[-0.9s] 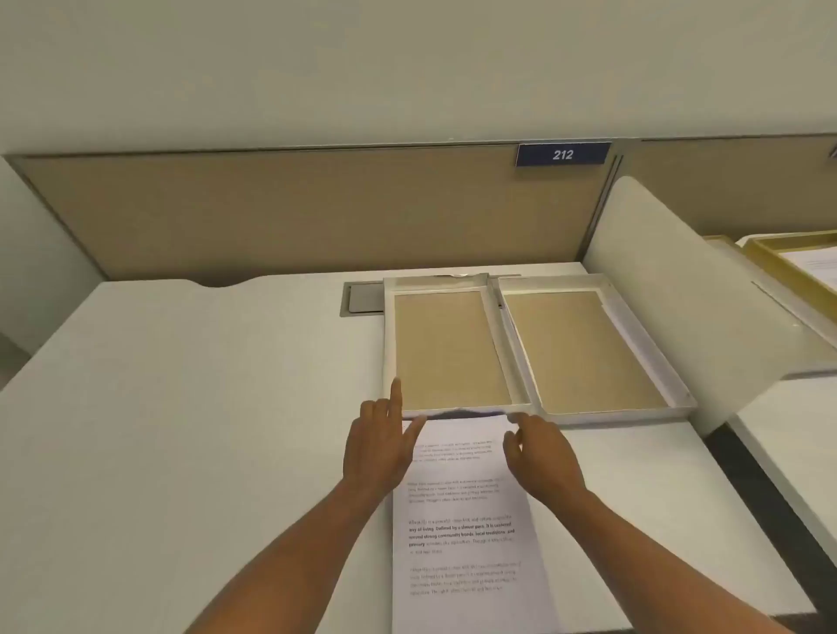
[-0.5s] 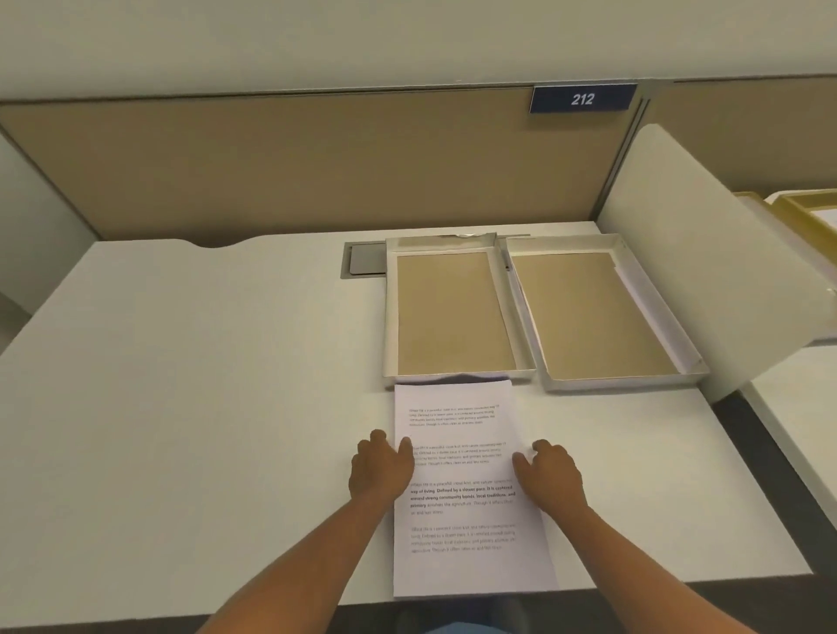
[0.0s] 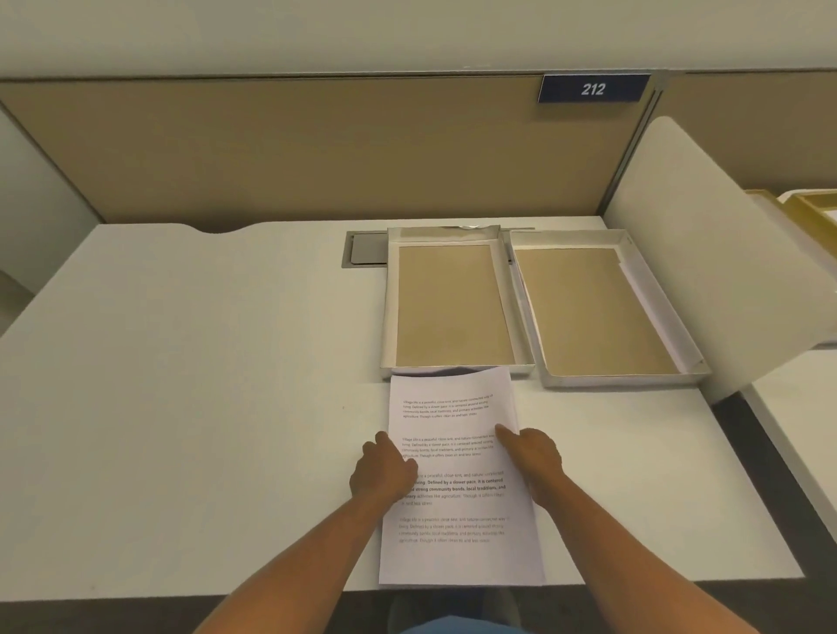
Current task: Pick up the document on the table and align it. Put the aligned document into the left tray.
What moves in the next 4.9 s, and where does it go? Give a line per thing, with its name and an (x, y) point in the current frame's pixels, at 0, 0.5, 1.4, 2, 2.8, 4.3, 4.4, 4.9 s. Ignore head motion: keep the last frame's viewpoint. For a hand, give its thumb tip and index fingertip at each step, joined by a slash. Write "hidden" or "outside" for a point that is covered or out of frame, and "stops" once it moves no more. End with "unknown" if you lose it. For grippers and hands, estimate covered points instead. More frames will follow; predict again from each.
stack of printed white paper: (458, 468) (461, 461) (489, 407) (485, 385) (462, 297) (450, 297) stops
left hand: (411, 458)/(385, 444) (415, 430)/(384, 424) (451, 404)/(447, 410) (454, 408)/(448, 404) (436, 296)/(427, 305) (440, 343)/(397, 319) (436, 363)/(401, 329) (423, 363)/(401, 330)
right hand: (497, 427)/(504, 450) (503, 421)/(496, 420) (529, 399)/(520, 395) (519, 411)/(517, 400) (491, 302)/(493, 306) (483, 359)/(502, 303) (482, 361)/(502, 304) (486, 355)/(504, 304)

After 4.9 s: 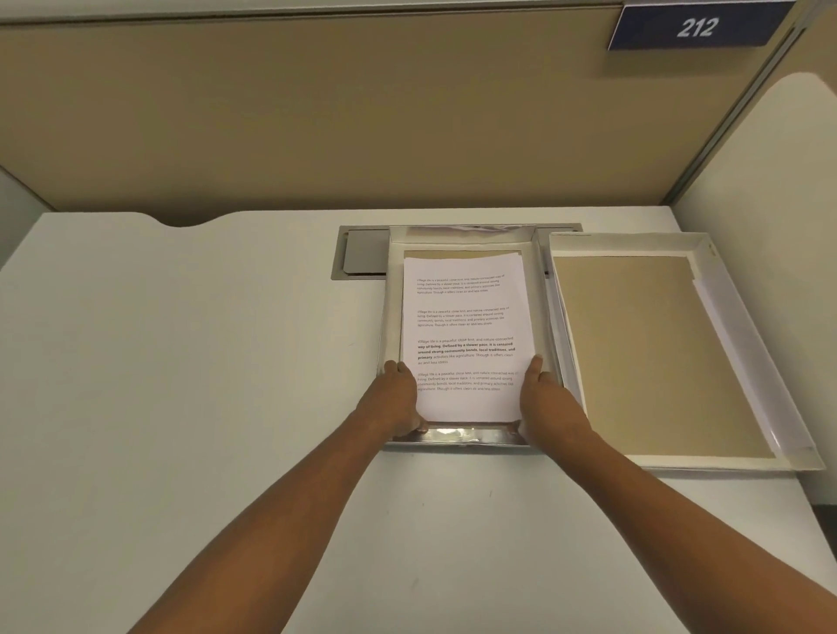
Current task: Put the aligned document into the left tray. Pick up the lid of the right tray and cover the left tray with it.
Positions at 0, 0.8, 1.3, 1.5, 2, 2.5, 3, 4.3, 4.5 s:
white cardboard box lid: (663, 346) (663, 346) (663, 346) (663, 346) (663, 346) (679, 347) (652, 264) (470, 307) (469, 315)
left hand: (429, 426)/(403, 374) (419, 275)/(403, 239) (409, 277)/(409, 259) (407, 279)/(408, 259) (414, 281)/(411, 259) (434, 313)/(430, 295) (454, 314)/(461, 310) (394, 329)/(384, 359) (392, 342)/(381, 367)
right hand: (512, 421)/(540, 351) (527, 266)/(534, 246) (510, 272)/(515, 257) (510, 271)/(515, 255) (556, 315)/(575, 312) (620, 349)/(612, 359) (711, 238)/(698, 227) (553, 352)/(560, 352) (554, 366)/(553, 372)

